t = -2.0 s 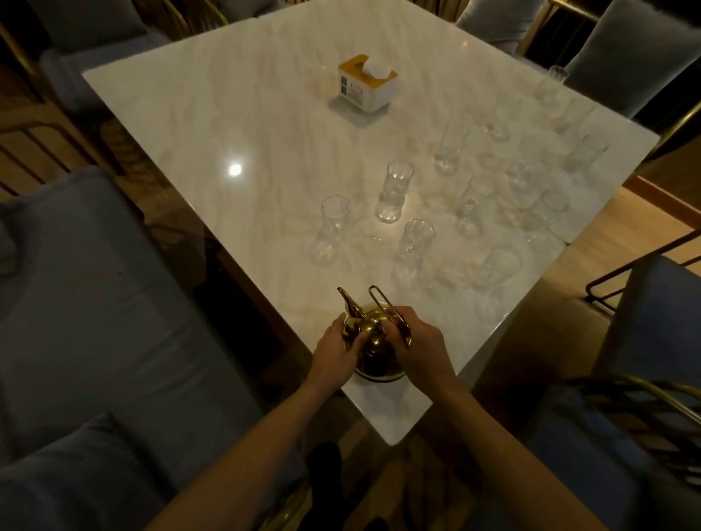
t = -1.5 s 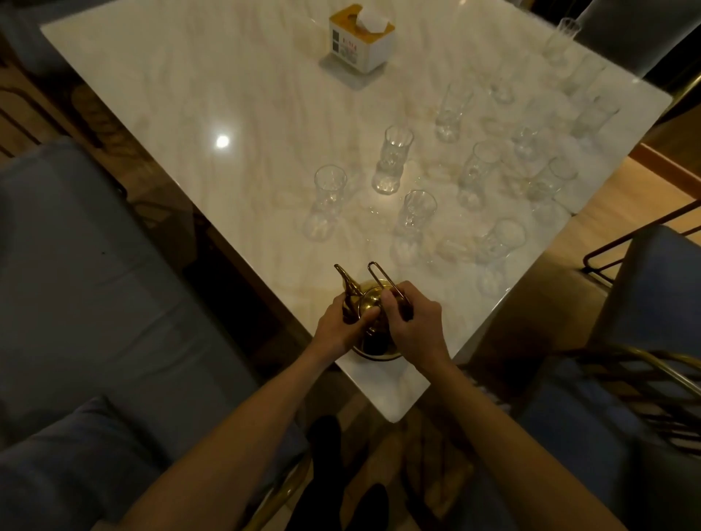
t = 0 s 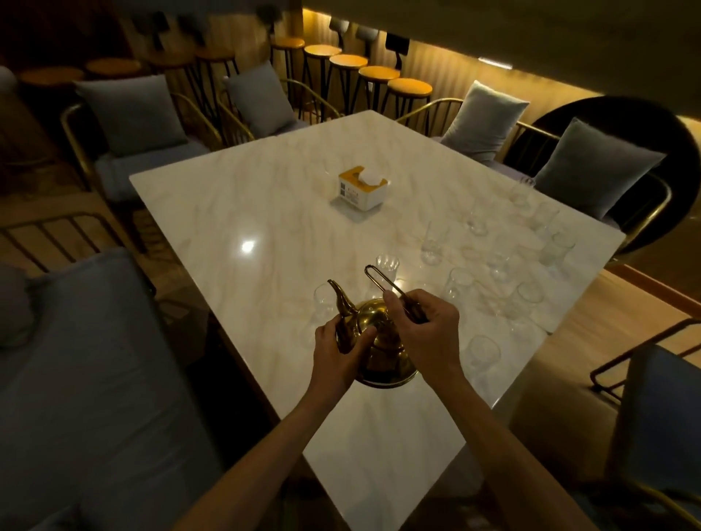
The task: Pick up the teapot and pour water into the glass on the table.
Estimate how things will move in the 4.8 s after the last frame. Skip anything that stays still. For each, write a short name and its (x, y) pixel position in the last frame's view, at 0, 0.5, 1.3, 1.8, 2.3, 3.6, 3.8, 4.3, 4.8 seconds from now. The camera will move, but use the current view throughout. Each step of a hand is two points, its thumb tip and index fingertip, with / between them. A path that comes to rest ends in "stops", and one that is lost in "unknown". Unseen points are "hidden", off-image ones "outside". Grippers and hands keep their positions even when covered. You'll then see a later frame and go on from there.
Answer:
gold metal teapot: (379, 342) (380, 332) (334, 309) (334, 315) (336, 321) (346, 329) stops
left hand: (372, 329)/(350, 312) (371, 319)/(353, 303) (336, 301)/(331, 291) (337, 309)/(334, 303) (337, 307)/(336, 317) (344, 317)/(343, 324) stops
right hand: (388, 294)/(393, 309) (389, 288)/(395, 269) (344, 273)/(351, 258) (342, 279)/(348, 263) (342, 281)/(346, 269) (347, 279)/(348, 265) stops

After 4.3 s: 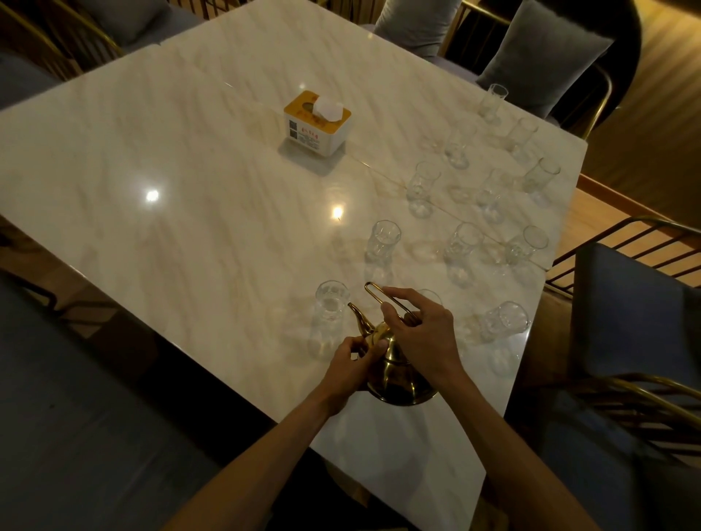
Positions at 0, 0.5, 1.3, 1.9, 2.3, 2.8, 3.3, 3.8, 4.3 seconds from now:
gold metal teapot: (398, 361) (395, 359) (425, 350) (493, 382) (502, 383) (493, 381) (493, 381) (495, 382) (498, 383)
left hand: (383, 342)/(372, 340) (390, 342)/(370, 336) (425, 343)/(395, 311) (483, 367)/(452, 336) (493, 366)/(461, 341) (489, 360)/(461, 350) (484, 355)/(463, 352) stops
right hand: (387, 304)/(385, 284) (393, 311)/(395, 289) (458, 317)/(467, 294) (542, 352)/(546, 327) (533, 346)/(541, 324) (505, 328)/(509, 307) (498, 319)/(499, 300) stops

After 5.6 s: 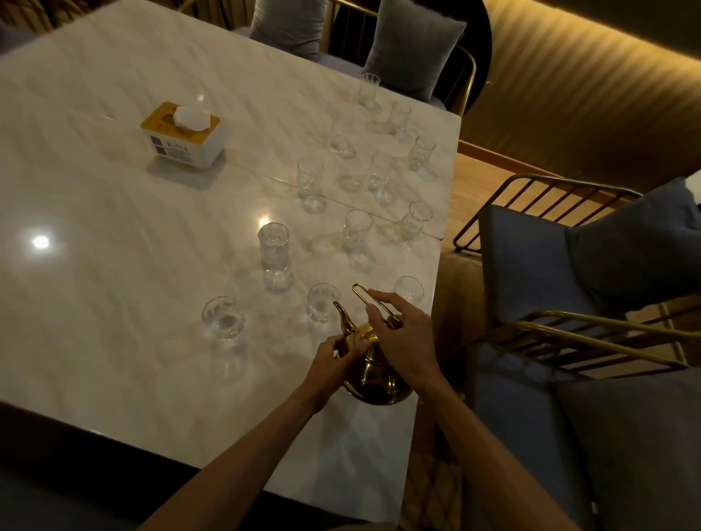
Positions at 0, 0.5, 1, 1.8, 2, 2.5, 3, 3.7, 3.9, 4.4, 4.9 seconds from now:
gold metal teapot: (375, 362) (362, 359) (358, 364) (425, 339) (456, 338) (487, 340) stops
left hand: (367, 341)/(355, 336) (360, 344)/(342, 332) (358, 352)/(338, 333) (420, 327)/(393, 302) (451, 325)/(417, 303) (484, 327)/(440, 312) (482, 323)/(449, 316) (469, 318)/(451, 318) (474, 319)/(451, 320) (468, 320)/(450, 320) (476, 319)/(449, 321)
right hand: (371, 307)/(372, 288) (368, 324)/(374, 302) (368, 333)/(376, 311) (457, 309)/(460, 285) (487, 307)/(485, 283) (509, 307)/(501, 286) (489, 299)/(486, 279) (474, 291)/(469, 271) stops

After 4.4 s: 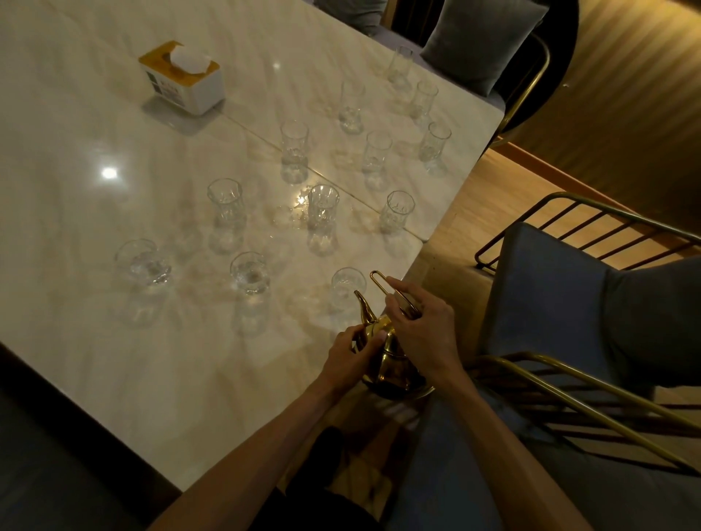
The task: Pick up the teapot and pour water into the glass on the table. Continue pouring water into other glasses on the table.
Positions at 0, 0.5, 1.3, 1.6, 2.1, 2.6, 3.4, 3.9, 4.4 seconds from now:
gold metal teapot: (392, 357) (395, 359) (395, 359) (394, 358) (388, 357) (384, 353) (393, 325) (350, 264) (251, 208)
left hand: (385, 331)/(377, 327) (388, 332)/(377, 328) (388, 331)/(377, 327) (388, 331)/(376, 327) (386, 336)/(369, 323) (385, 336)/(361, 317) (391, 309)/(365, 280) (347, 238)/(319, 214) (246, 186)/(241, 176)
right hand: (388, 296)/(389, 273) (391, 298)/(391, 275) (391, 296)/(391, 272) (394, 299)/(394, 275) (398, 309)/(400, 284) (400, 316)/(405, 293) (420, 282)/(428, 252) (378, 192)/(385, 158) (257, 135)/(264, 109)

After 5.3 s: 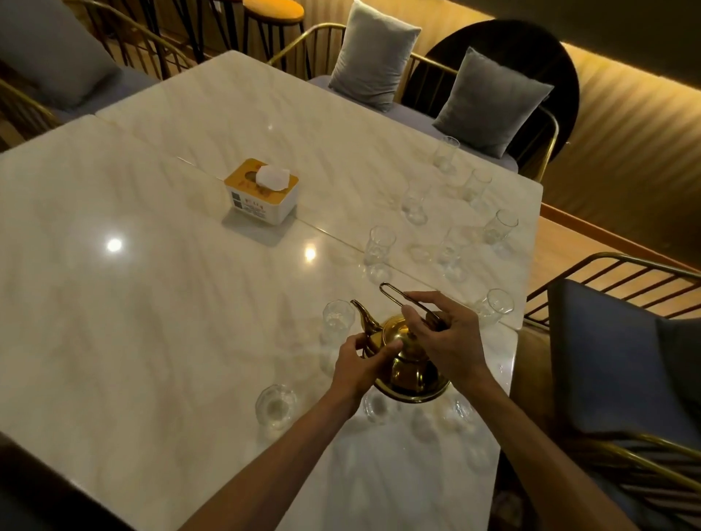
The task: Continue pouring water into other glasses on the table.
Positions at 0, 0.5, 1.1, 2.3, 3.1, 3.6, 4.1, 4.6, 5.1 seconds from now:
gold metal teapot: (409, 357) (411, 355) (412, 352) (419, 356) (418, 357) (418, 358) (406, 348) (431, 344) (555, 399)
left hand: (403, 342)/(375, 335) (399, 339)/(380, 340) (397, 338)/(386, 343) (401, 336)/(392, 347) (400, 338)/(395, 349) (403, 343)/(392, 345) (403, 337)/(374, 328) (429, 332)/(391, 311) (544, 380)/(479, 346)
right hand: (405, 308)/(408, 289) (394, 302)/(393, 289) (385, 297)/(385, 285) (385, 297)/(384, 287) (382, 297)/(381, 285) (396, 305)/(395, 290) (407, 307)/(411, 289) (453, 301)/(457, 281) (605, 358)/(604, 330)

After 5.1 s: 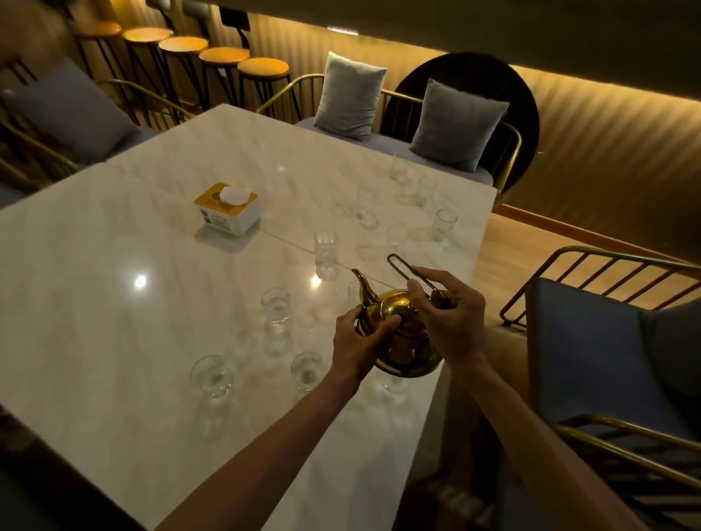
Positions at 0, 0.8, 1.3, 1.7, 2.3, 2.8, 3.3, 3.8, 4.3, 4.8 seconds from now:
gold metal teapot: (402, 332) (512, 344) (465, 306) (430, 299) stops
left hand: (398, 319)/(366, 305) (499, 329)/(452, 314) (455, 296)/(422, 290) (425, 286)/(400, 290) (411, 289)/(396, 299) (403, 288)/(402, 304) (407, 286)/(405, 303) (407, 289)/(410, 304) stops
right hand: (413, 283)/(417, 263) (534, 294)/(529, 273) (475, 260)/(472, 244) (428, 259)/(427, 246) (408, 259)/(405, 250) (395, 251)/(391, 247) (392, 252)/(389, 248) stops

